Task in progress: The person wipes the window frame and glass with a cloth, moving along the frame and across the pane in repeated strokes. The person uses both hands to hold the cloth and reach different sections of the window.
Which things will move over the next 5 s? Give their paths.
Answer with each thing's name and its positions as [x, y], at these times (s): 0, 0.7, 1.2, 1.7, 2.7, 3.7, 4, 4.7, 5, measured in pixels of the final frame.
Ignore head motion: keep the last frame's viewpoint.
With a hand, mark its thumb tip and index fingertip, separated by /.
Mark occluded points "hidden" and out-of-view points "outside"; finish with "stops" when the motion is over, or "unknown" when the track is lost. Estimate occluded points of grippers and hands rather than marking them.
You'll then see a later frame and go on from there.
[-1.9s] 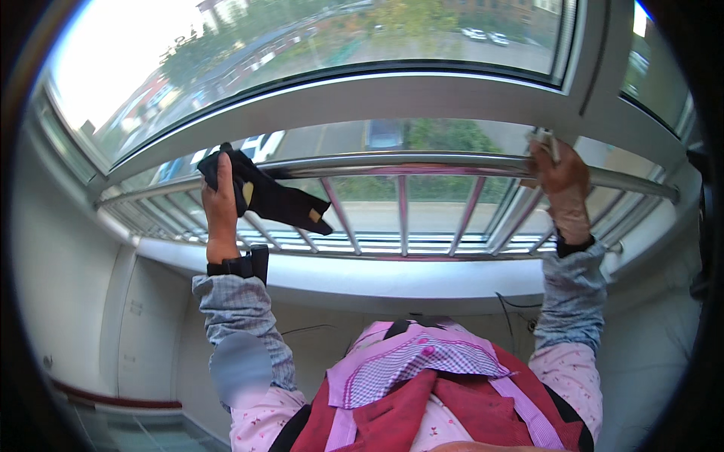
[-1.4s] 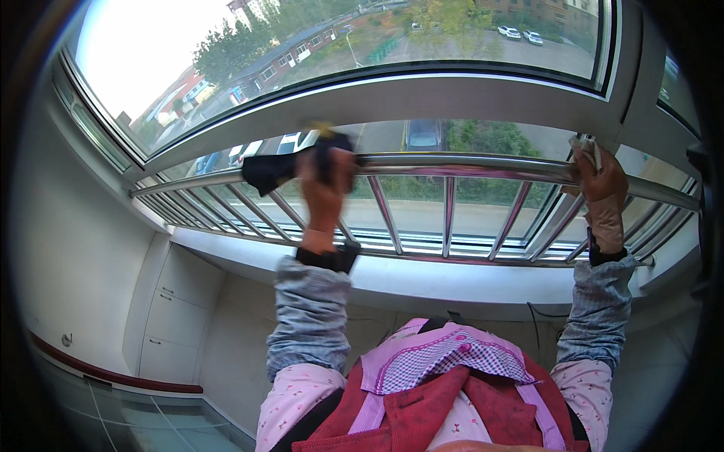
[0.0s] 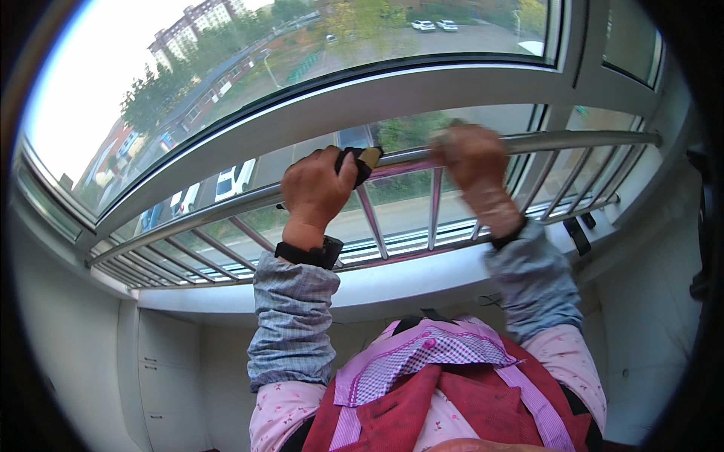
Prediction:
black cloth with yellow patches: [360, 164] [353, 161] [355, 158] [355, 158] [350, 161] [361, 159] [361, 162] [368, 159] [369, 152]
beige cleaning rag: [450, 138] [573, 130] [517, 8] [406, 45] outside outside outside hidden outside
left hand: [348, 158]/[337, 159] [341, 150]/[332, 171] [341, 151]/[332, 172] [342, 150]/[333, 171] [338, 148]/[330, 168] [345, 153]/[336, 171] [344, 153]/[336, 172] [353, 149]/[340, 174] [356, 146]/[343, 170]
right hand: [434, 145]/[451, 147] [569, 122]/[574, 116] [506, 19]/outside [409, 70]/[399, 43] [539, 7]/outside unknown

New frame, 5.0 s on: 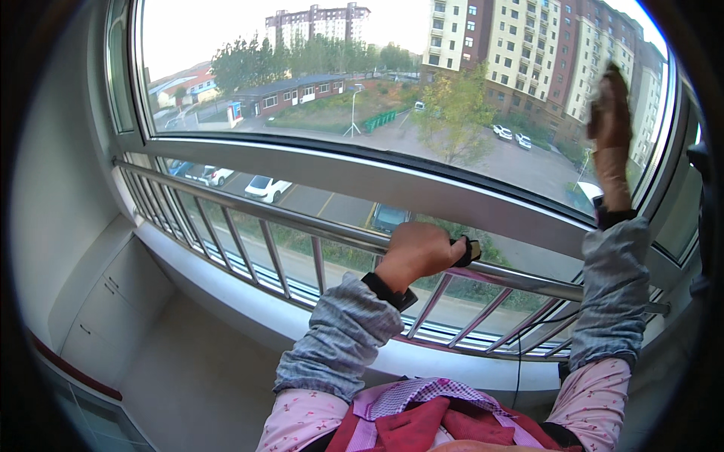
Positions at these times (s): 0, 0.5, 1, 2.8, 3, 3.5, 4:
black cloth with yellow patches: [466, 251] [473, 247] [472, 250] [454, 255] [452, 254] [439, 242] [444, 244]
beige cleaning rag: [600, 111] [616, 203] [516, 169] outside [628, 54] [581, 184] [596, 172]
left hand: [461, 241]/[435, 253] [463, 237]/[440, 248] [464, 239]/[441, 250] [449, 244]/[427, 251] [447, 242]/[425, 249] [436, 232]/[417, 238] [440, 233]/[421, 238]
right hand: [605, 101]/[605, 81] [609, 202]/[620, 180] [527, 188]/[520, 163] outside [641, 46]/[635, 33] [585, 193]/[581, 174] [595, 186]/[603, 161]

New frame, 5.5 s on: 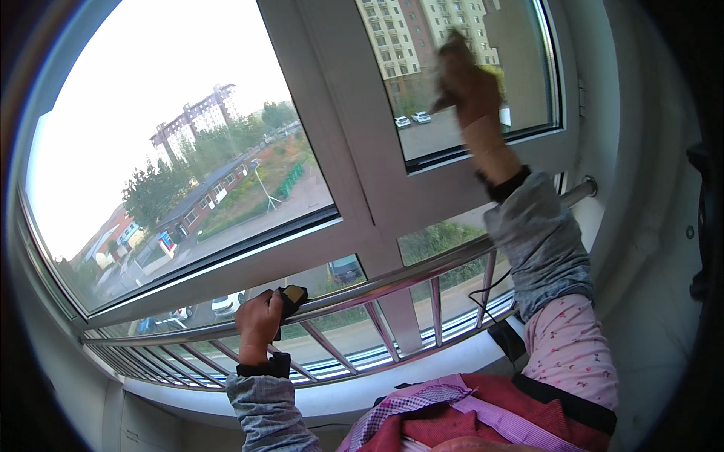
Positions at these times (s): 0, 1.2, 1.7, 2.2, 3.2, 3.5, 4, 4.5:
beige cleaning rag: [449, 70] [538, 39] outside outside [519, 29] [533, 43] [522, 183] [299, 303]
right hand: [447, 80]/[440, 70] [532, 47]/[541, 37] outside outside [516, 31]/[525, 29] [529, 50]/[529, 30] [519, 182]/[525, 157] [308, 319]/[302, 299]

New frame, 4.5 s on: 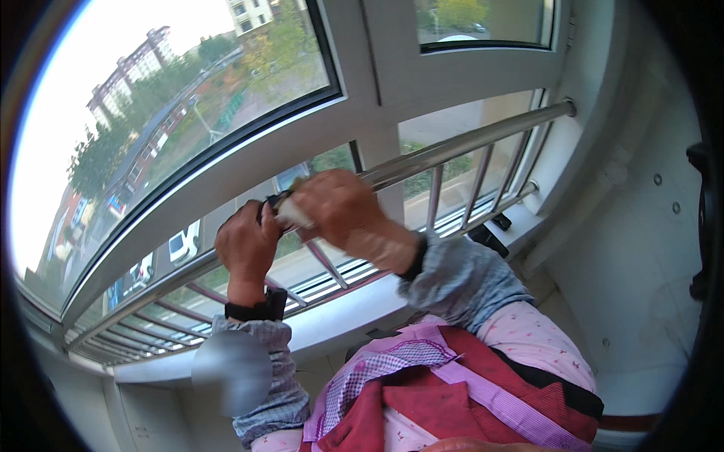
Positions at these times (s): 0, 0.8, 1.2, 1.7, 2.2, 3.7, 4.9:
black cloth with yellow patches: [273, 207] [249, 230] [247, 233] [279, 217] [182, 266] [170, 265] [175, 263]
beige cleaning rag: [294, 208] [544, 110] [560, 103] [435, 148] [372, 169] [404, 204] [389, 271]
left hand: [265, 206]/[260, 214] [231, 221]/[233, 229] [229, 226]/[230, 233] [263, 216]/[255, 217] [164, 266]/[168, 267] [152, 261]/[153, 257] [164, 269]/[164, 259]
right hand: [305, 227]/[299, 202] [549, 97]/[553, 101] [562, 95]/[567, 102] [428, 148]/[436, 134] [370, 160]/[387, 154] [421, 200]/[419, 190] [390, 264]/[401, 255]

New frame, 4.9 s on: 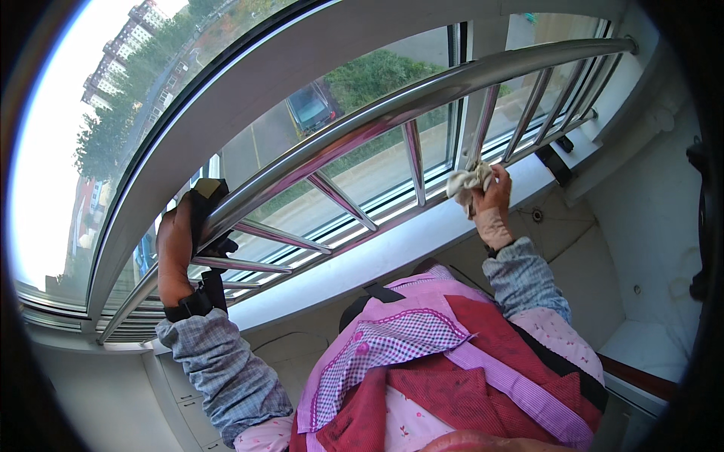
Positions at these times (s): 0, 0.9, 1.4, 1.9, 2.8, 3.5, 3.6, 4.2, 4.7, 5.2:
beige cleaning rag: [468, 184] [432, 155] [448, 123] [440, 157] [454, 58] [479, 113] [439, 142] [414, 186] [413, 178] [411, 176]
left hand: [191, 215]/[189, 203] [179, 199]/[191, 208] [177, 198]/[185, 206] [177, 200]/[184, 207] [175, 199]/[184, 207] [174, 198]/[181, 206] [173, 199]/[180, 206] [168, 198]/[172, 202] [174, 204]/[172, 191] [176, 198]/[181, 203]
right hand: [469, 177]/[480, 166] [432, 164]/[433, 142] [443, 124]/[456, 101] [436, 163]/[447, 140] [426, 76]/[441, 42] [438, 116]/[440, 93] [439, 144]/[437, 124] [410, 190]/[409, 168] [415, 190]/[412, 162] [403, 191]/[398, 170]

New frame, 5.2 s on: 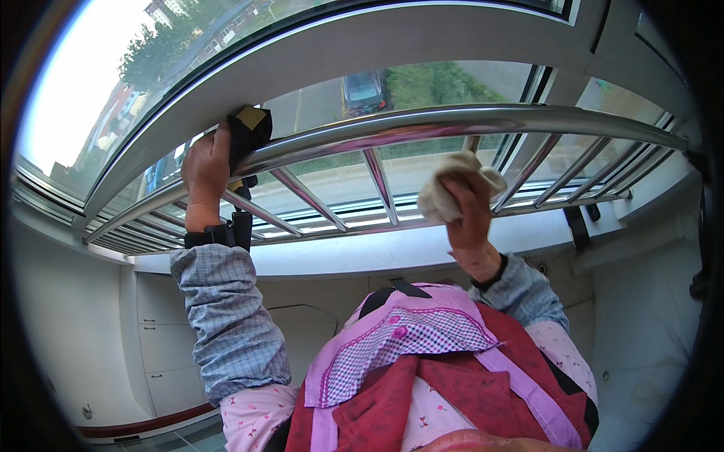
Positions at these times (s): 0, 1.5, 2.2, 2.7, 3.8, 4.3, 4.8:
beige cleaning rag: [455, 186] [390, 113] [414, 156] [435, 176] [435, 179] [455, 181] [477, 95]
left hand: [222, 126]/[223, 133] [222, 123]/[230, 133] [221, 123]/[228, 131] [223, 121]/[231, 131] [231, 120]/[239, 133] stops
right hand: [441, 197]/[446, 177] [379, 142]/[370, 123] [416, 154]/[420, 139] [434, 173]/[440, 166] [433, 175]/[440, 167] [467, 175]/[476, 159] [484, 118]/[475, 99]

